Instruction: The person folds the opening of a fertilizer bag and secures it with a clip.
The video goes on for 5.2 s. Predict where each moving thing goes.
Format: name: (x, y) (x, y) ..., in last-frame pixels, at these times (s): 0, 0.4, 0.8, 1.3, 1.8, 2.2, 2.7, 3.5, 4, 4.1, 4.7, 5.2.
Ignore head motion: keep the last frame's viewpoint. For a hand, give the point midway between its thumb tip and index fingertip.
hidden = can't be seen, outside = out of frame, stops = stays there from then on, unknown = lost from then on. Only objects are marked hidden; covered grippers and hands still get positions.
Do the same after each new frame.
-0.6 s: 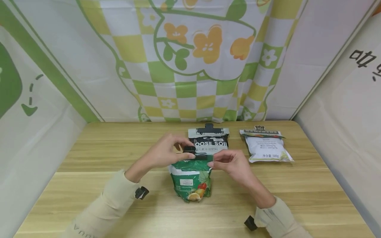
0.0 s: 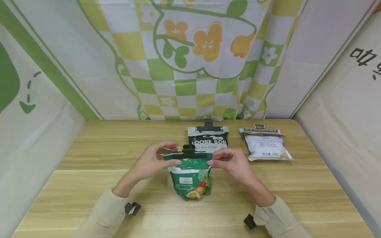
green fertilizer bag: (190, 176) (190, 176) (190, 176) (190, 176) (190, 176) (190, 175) (186, 171) (177, 159) (169, 152) (167, 151) (160, 147) (158, 149)
black bag clip: (189, 153) (189, 153) (189, 153) (189, 153) (189, 152) (189, 151) (188, 146) (179, 133) (171, 127) (169, 127) (163, 126) (161, 128)
left hand: (174, 153) (171, 163) (177, 174) (181, 177) (181, 176) (180, 177) (176, 175) (165, 161) (157, 153) (155, 152) (149, 148) (147, 148)
right hand: (204, 160) (204, 160) (203, 160) (204, 160) (204, 158) (205, 157) (202, 153) (193, 139) (185, 133) (183, 132) (175, 131) (172, 134)

